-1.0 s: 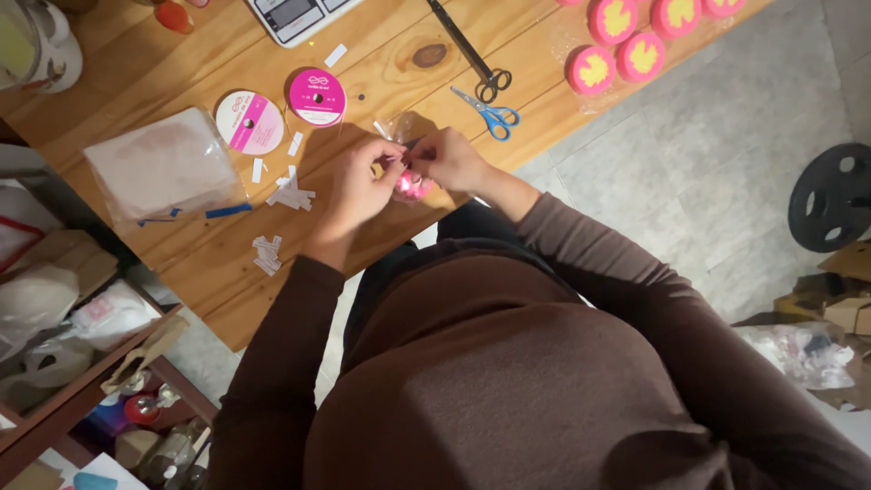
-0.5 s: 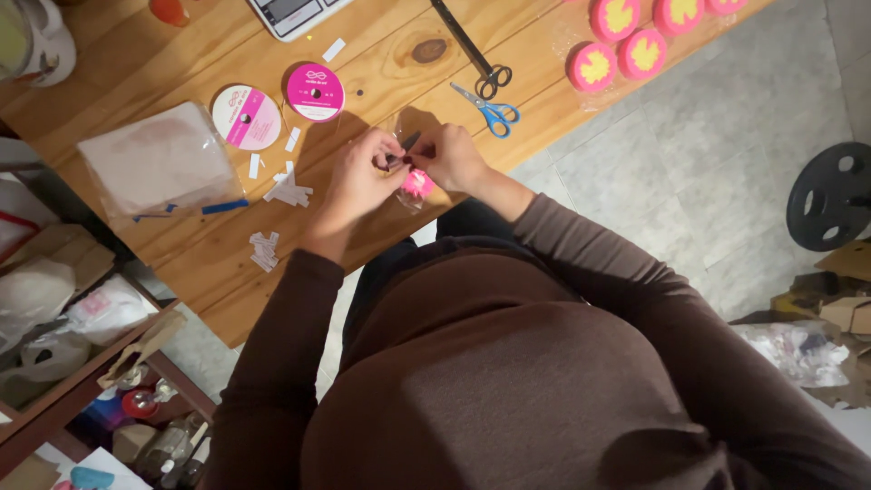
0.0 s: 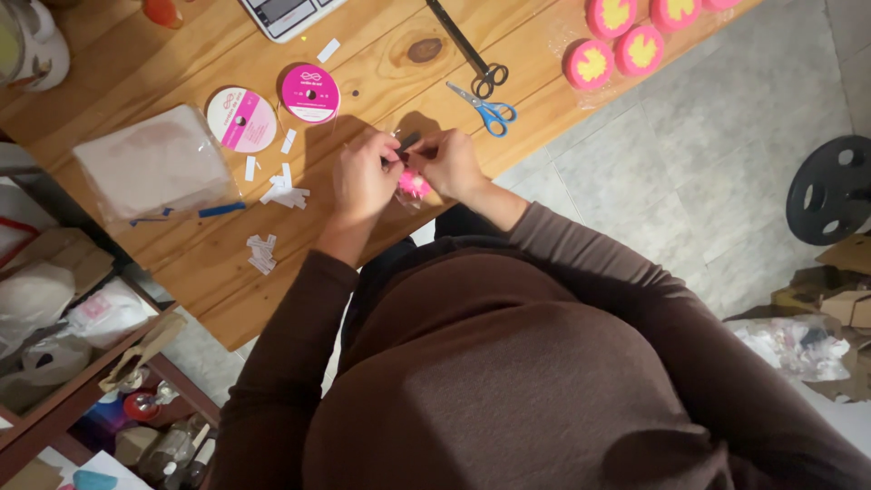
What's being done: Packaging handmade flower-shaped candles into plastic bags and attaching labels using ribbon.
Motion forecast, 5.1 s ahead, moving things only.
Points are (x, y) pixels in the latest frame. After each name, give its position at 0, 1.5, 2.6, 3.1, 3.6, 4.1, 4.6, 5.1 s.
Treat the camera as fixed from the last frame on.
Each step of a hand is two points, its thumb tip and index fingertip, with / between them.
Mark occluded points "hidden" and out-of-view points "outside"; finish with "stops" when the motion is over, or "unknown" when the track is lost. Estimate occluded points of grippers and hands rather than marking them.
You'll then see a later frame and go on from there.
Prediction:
pink flower candle in clear plastic bag with label: (411, 181) (414, 172) (381, 152) (400, 182) (401, 173) (396, 174) (389, 179) (391, 179)
left hand: (403, 163)/(396, 146) (358, 172)/(359, 174) (415, 183)/(412, 178) (399, 164)/(386, 149) (398, 163)/(388, 144) (394, 163)/(386, 149) (385, 164)/(377, 147) (386, 167)/(376, 149)
right hand: (411, 156)/(411, 152) (437, 141)/(437, 139) (416, 168)/(423, 166) (404, 150)/(402, 153) (410, 152)/(417, 159) (401, 155)/(401, 162) (408, 154)/(395, 135) (400, 149)/(399, 147)

